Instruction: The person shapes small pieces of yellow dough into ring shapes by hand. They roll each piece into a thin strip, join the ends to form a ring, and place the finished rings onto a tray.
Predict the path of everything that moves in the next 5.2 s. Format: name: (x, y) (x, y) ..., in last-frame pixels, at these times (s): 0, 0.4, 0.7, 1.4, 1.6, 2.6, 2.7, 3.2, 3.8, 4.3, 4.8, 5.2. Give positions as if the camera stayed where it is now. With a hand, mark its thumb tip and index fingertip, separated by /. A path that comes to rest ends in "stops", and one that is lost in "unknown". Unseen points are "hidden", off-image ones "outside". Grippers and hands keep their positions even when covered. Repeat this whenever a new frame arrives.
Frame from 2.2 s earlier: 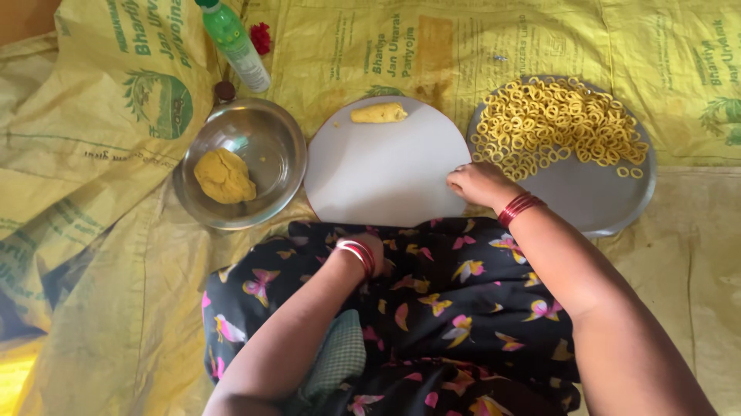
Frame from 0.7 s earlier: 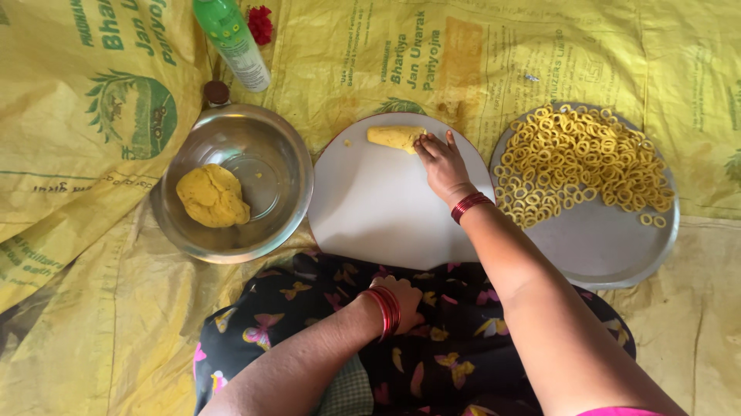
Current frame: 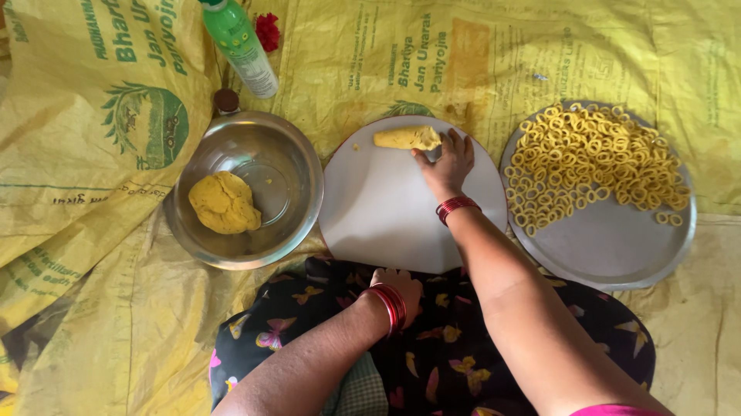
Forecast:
small yellow dough strip: hidden hidden hidden hidden hidden (436, 178) (431, 189) (430, 205) hidden hidden hidden hidden
left hand: (414, 312)/(408, 295) (412, 311)/(406, 292) (416, 311)/(408, 291) (403, 305)/(400, 292) (402, 304)/(401, 289) (408, 303)/(398, 292) (407, 305)/(403, 294) (401, 297)/(395, 287) (397, 286)/(386, 274) (396, 286)/(383, 277) (394, 284)/(388, 269) (393, 280)/(384, 265)
right hand: (414, 153)/(441, 135) (415, 147)/(444, 119) (423, 143)/(431, 135) (422, 153)/(426, 129) (424, 149)/(423, 135) (440, 178)/(439, 173) (434, 187)/(433, 184) (449, 215)/(446, 202) (421, 216)/(442, 183) (402, 250)/(419, 211) (397, 256)/(418, 217) (409, 236)/(430, 198)

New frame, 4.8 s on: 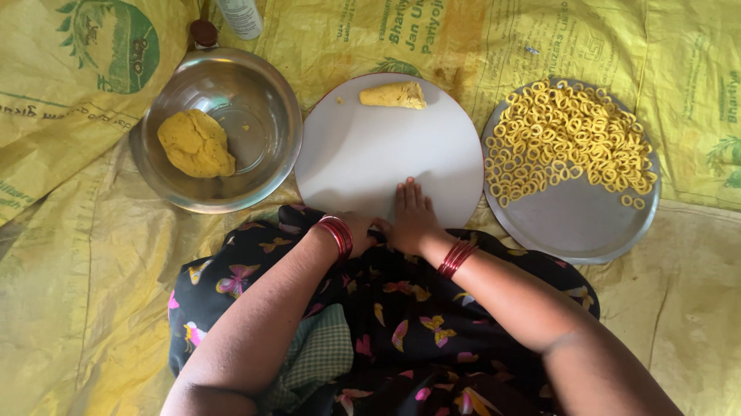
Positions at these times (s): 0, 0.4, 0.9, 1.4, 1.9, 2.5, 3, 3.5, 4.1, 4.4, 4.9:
small yellow dough strip: hidden hidden (415, 181) (408, 183) (422, 174) (439, 164) hidden hidden (434, 159) (424, 159) (406, 159)
left hand: (374, 242)/(370, 228) (373, 238)/(366, 224) (371, 235)/(364, 219) (370, 231)/(364, 214) (370, 232)/(364, 213) (368, 232)/(360, 215) stops
right hand: (379, 217)/(404, 181) (393, 199)/(419, 163) (402, 193)/(426, 159) (435, 170)/(454, 146) (403, 197)/(425, 163) (420, 177)/(448, 153) (414, 178)/(441, 146) (413, 175)/(440, 144) (417, 178)/(446, 144) (371, 214)/(384, 168) (385, 203)/(403, 162)

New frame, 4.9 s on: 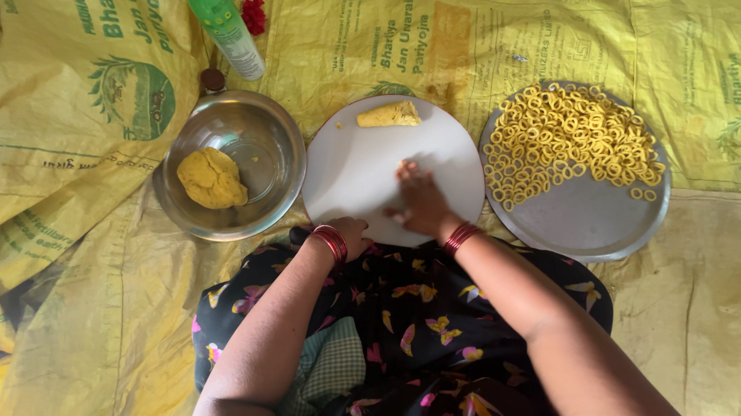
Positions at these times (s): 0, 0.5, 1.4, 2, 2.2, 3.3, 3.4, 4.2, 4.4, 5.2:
small yellow dough strip: (405, 169) (409, 166) (409, 169) (403, 174) (424, 170) (393, 183) (399, 178) (421, 173) (431, 175) (441, 177)
right hand: (388, 214)/(402, 172) (398, 201)/(411, 160) (394, 207)/(414, 166) (391, 213)/(407, 174) (411, 194)/(431, 158) (374, 227)/(390, 186) (376, 222)/(394, 183) (403, 208)/(422, 174) (421, 193)/(447, 161) (422, 190)/(451, 160)

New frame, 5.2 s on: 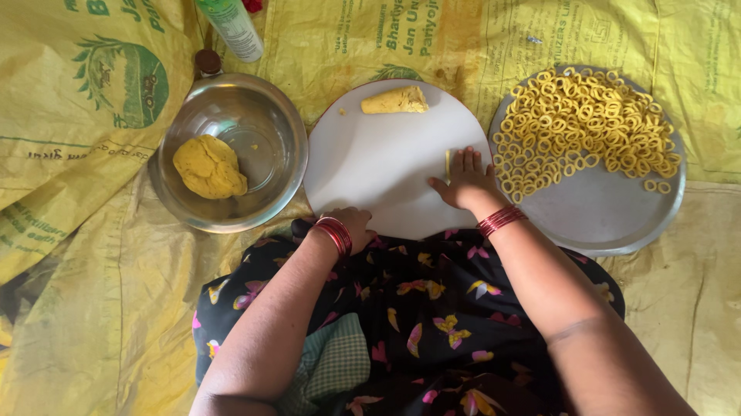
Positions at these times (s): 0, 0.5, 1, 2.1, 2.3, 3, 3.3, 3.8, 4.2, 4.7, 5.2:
small yellow dough strip: (448, 166) hidden hidden (393, 190) (395, 191) (436, 178) (412, 183) (433, 169) (451, 157) (444, 160) (436, 178)
left hand: (375, 235)/(365, 224) (374, 236)/(366, 225) (374, 237)/(365, 226) (382, 193)/(386, 175) (380, 189)/(381, 181) (367, 178)/(358, 171) (359, 169)/(365, 171) (370, 176)/(361, 171) (358, 166)/(364, 169) (366, 176)/(361, 172) (364, 174)/(359, 169)
right hand: (429, 181)/(459, 150) (412, 177)/(440, 145) (391, 195)/(413, 155) (394, 187)/(392, 189) (397, 188)/(392, 186) (446, 153)/(479, 135) (378, 217)/(407, 183) (396, 189)/(428, 157) (433, 160)/(465, 133) (407, 182)/(441, 157) (386, 201)/(418, 171)

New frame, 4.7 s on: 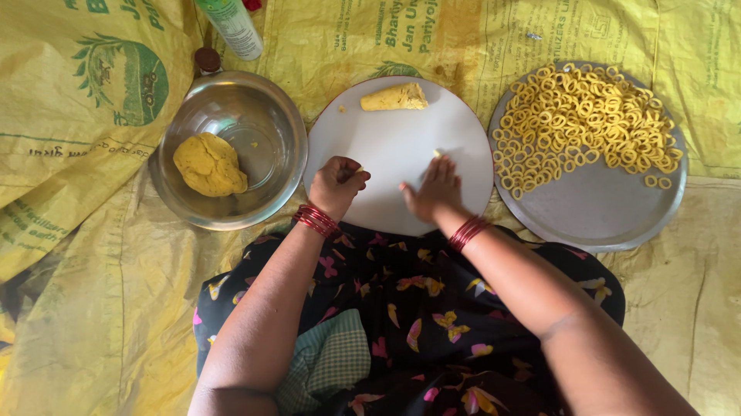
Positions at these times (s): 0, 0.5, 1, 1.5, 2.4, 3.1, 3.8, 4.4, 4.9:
small yellow dough strip: (440, 159) (432, 177) (438, 158) (433, 166) (424, 179) (434, 166) (417, 179) (431, 165) (418, 174)
left hand: (363, 175)/(357, 171) (360, 173)/(355, 168) (353, 165)/(355, 162) (355, 169)/(348, 166) (354, 160)/(354, 171) (361, 175)/(353, 174) (343, 166)/(347, 163) (354, 173)/(350, 163) (352, 165)/(352, 168)
right hand: (403, 181)/(437, 157) (383, 200)/(415, 170) (411, 174)/(445, 146) (406, 169)/(432, 143) (449, 161)/(469, 130) (410, 191)/(437, 159) (378, 251)/(399, 214) (408, 199)/(440, 167) (389, 215)/(421, 185)

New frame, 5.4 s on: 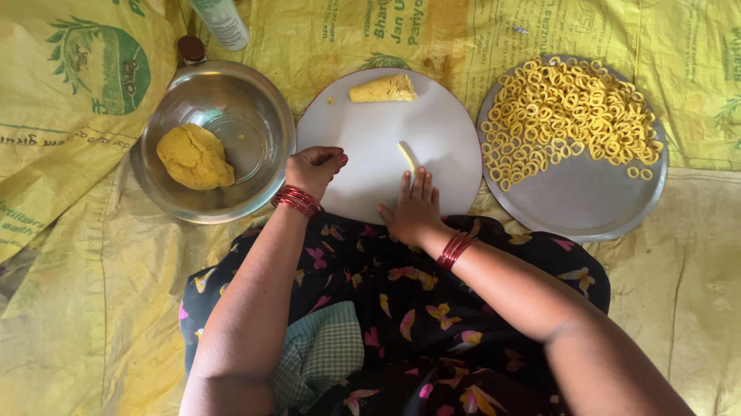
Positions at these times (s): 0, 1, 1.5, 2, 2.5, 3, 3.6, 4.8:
small yellow dough strip: (412, 162) (414, 156) (425, 152) (404, 165) (405, 162) (428, 153) (423, 156) (423, 156)
left hand: (343, 156)/(341, 151) (339, 153)/(339, 145) (327, 133)/(337, 159) (335, 155)/(338, 145) (344, 159)/(340, 153) (345, 157)/(340, 156) (335, 141)/(334, 165) (325, 137)/(335, 157)
right hand: (381, 205)/(410, 172) (387, 193)/(413, 161) (399, 186)/(430, 154) (427, 171)/(450, 138) (383, 209)/(403, 171) (418, 179)/(444, 147) (437, 177)/(466, 141) (371, 218)/(390, 176)

